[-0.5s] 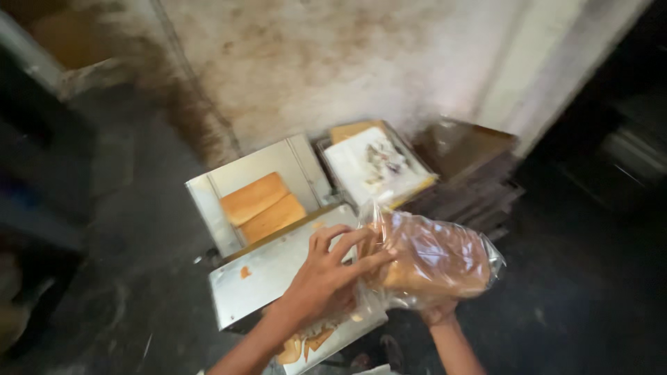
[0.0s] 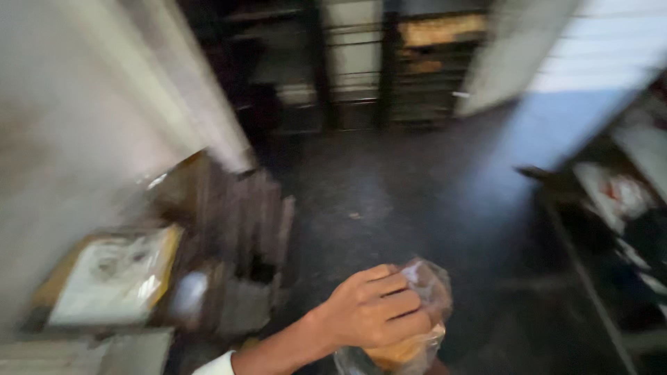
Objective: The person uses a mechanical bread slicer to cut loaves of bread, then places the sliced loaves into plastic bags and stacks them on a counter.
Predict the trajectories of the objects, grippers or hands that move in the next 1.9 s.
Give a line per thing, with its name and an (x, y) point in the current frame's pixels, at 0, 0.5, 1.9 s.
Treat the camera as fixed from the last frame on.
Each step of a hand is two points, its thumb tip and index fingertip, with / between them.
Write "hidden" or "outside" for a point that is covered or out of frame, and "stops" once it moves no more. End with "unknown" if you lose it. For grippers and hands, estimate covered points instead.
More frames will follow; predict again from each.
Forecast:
bread loaf in clear plastic bag: (404, 325) outside hidden
left hand: (434, 330)/(420, 325) outside unknown
right hand: (404, 282)/(376, 268) outside unknown

